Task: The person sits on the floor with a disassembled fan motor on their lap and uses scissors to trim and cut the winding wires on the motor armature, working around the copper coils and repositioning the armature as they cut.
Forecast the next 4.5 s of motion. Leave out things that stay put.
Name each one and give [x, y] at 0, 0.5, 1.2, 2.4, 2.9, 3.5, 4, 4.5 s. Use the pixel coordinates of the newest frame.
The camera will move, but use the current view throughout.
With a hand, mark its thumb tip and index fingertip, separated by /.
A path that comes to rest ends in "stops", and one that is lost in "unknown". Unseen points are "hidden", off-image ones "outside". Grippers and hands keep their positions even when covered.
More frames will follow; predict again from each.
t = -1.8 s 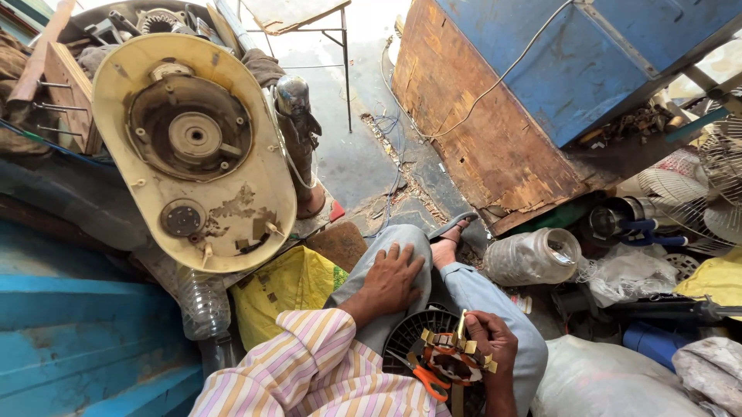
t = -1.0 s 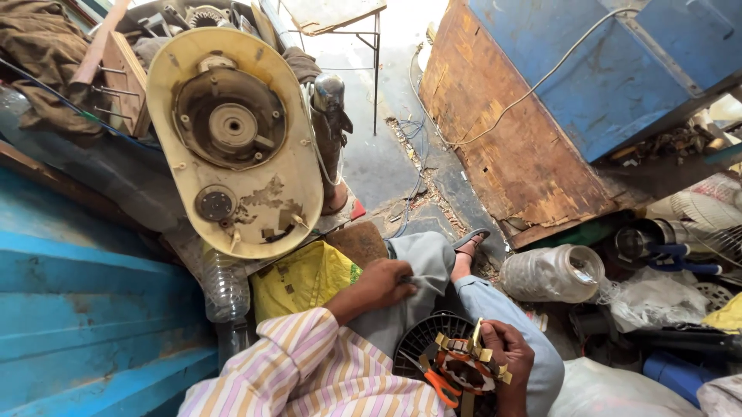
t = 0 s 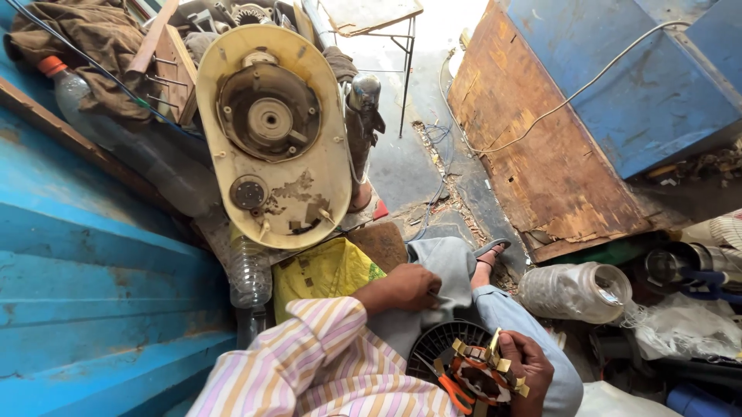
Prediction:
fan motor armature with copper coils: [482, 373] [481, 374] [483, 378] hidden [498, 386] [521, 389] [490, 379] [502, 381]
left hand: [436, 306]/[430, 297] [444, 295]/[430, 283] [442, 287]/[431, 277] [508, 402]/[511, 390] [499, 378]/[511, 369] [513, 415]/[516, 402] [525, 369]/[518, 357] [498, 379]/[494, 372]
right hand: [505, 336]/[506, 332] [505, 337]/[506, 333] [507, 341]/[508, 338] [508, 348]/[507, 336] [507, 341]/[510, 341] [544, 381]/[551, 378] [550, 383]/[554, 384] [519, 346]/[520, 343]

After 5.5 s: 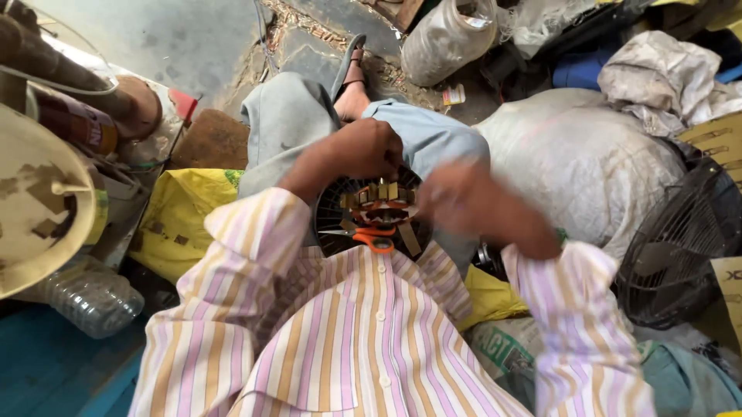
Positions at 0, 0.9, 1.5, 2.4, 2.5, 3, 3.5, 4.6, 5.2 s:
left hand: [404, 166]/[395, 155] [397, 200]/[396, 190] [401, 167]/[397, 160] [393, 220]/[388, 217] [389, 233]/[381, 234] [398, 189]/[398, 179] [404, 164]/[396, 155] [381, 201]/[370, 202] [387, 238]/[384, 234]
right hand: [425, 207]/[427, 203] [412, 254]/[414, 256] [418, 232]/[421, 233] [408, 229]/[407, 228] [405, 171]/[403, 168] [409, 253]/[412, 252] [428, 186]/[429, 184] [397, 156]/[399, 151] [402, 177]/[403, 175]

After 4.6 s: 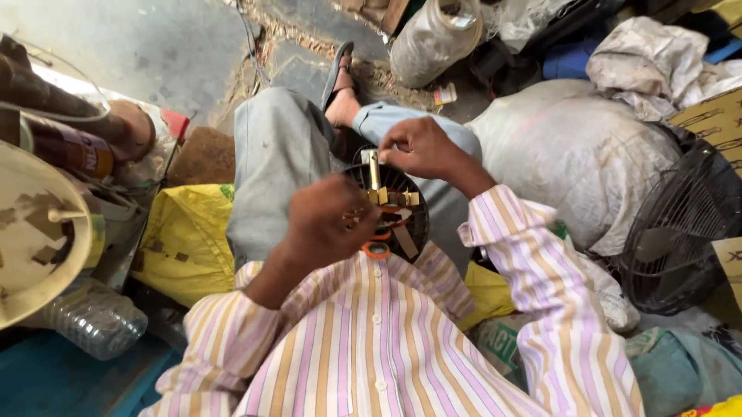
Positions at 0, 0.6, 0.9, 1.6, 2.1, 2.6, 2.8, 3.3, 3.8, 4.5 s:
fan motor armature with copper coils: [384, 210] [379, 209] [379, 212] [374, 208] [383, 206] [369, 202] [362, 215] [376, 208] [371, 200] [378, 194]
left hand: [371, 207]/[361, 209] [380, 244]/[377, 240] [393, 165]/[384, 157] [394, 181]/[385, 170] [384, 193]/[373, 193] [378, 232]/[375, 231] [377, 252]/[385, 237] [261, 191]/[247, 184] unknown
right hand: [387, 160]/[389, 155] [392, 181]/[393, 179] [428, 165]/[431, 160] [427, 167]/[429, 161] [392, 143]/[394, 138] [394, 242]/[394, 235] [376, 200]/[377, 194] [368, 165]/[371, 160] [359, 154]/[363, 152] [364, 153]/[369, 151]

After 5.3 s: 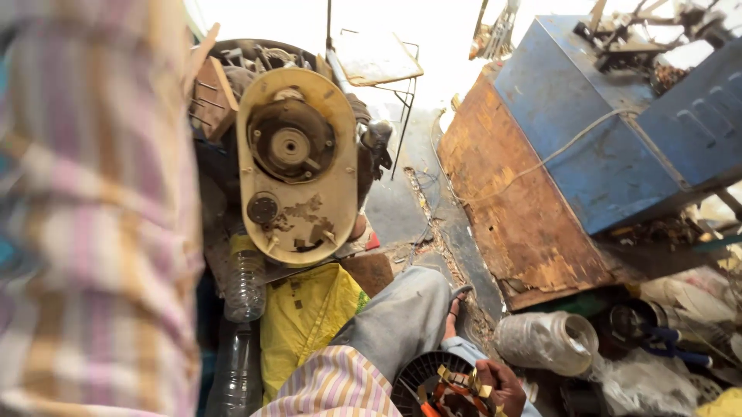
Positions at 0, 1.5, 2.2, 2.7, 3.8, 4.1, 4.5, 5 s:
fan motor armature with copper coils: [461, 394] outside [475, 408] [463, 410] [466, 404] [458, 407] [471, 408] [471, 406]
left hand: [381, 217]/[380, 181] outside [490, 400]/[493, 395] [502, 405]/[496, 391] outside [495, 394]/[488, 380] outside [481, 396]/[486, 393]
right hand: [480, 360]/[481, 359] [479, 390]/[483, 390] outside [516, 406]/[520, 406] [493, 414]/[494, 414] [509, 399]/[512, 400] [498, 402]/[498, 400] outside

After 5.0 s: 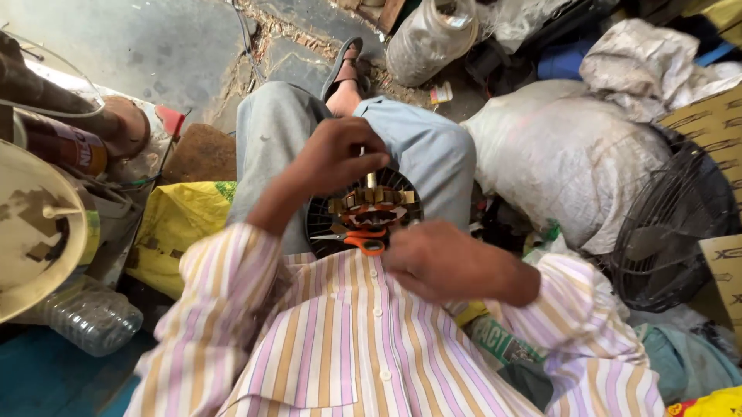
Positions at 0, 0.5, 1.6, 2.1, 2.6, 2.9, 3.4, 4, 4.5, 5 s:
left hand: [379, 186]/[382, 179] [382, 228]/[391, 201] [375, 210]/[366, 205] [377, 195]/[375, 191] [377, 173]/[375, 169] [375, 241]/[372, 236] [376, 188]/[380, 181] [385, 180]/[385, 174] [393, 168]/[380, 165] [378, 226]/[373, 223]
right hand: [397, 268]/[402, 264] [402, 209]/[391, 203] [387, 167]/[388, 162] [390, 244]/[398, 248] [409, 214]/[410, 209] [392, 175]/[391, 173] [399, 261]/[400, 261] [413, 223]/[415, 223] [407, 160]/[411, 152] [384, 166]/[385, 161]

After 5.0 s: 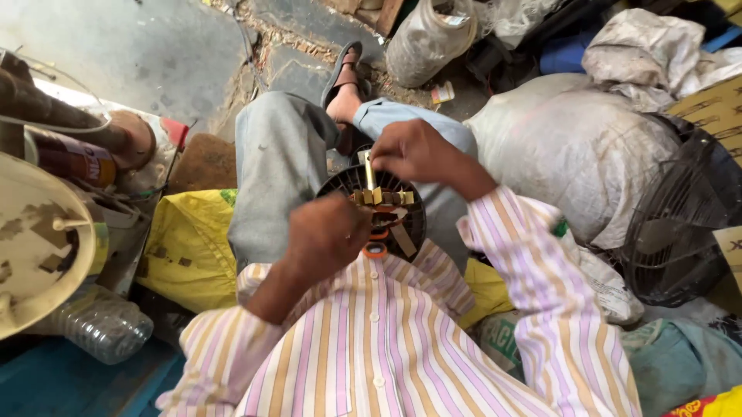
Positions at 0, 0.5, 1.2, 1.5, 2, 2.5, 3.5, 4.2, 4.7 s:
left hand: [377, 230]/[372, 227] [375, 196]/[374, 190] [379, 221]/[382, 214] [371, 179]/[358, 181] [379, 244]/[370, 245] [376, 185]/[377, 176] [369, 214]/[355, 213] [365, 211]/[355, 214] [372, 216]/[373, 213]
right hand: [382, 169]/[382, 164] [395, 256]/[398, 257] [388, 255]/[389, 252] [398, 149]/[401, 142] [390, 186]/[390, 184] [400, 260]/[407, 260] [377, 161]/[380, 156] [374, 161]/[378, 154] [396, 252]/[401, 252]

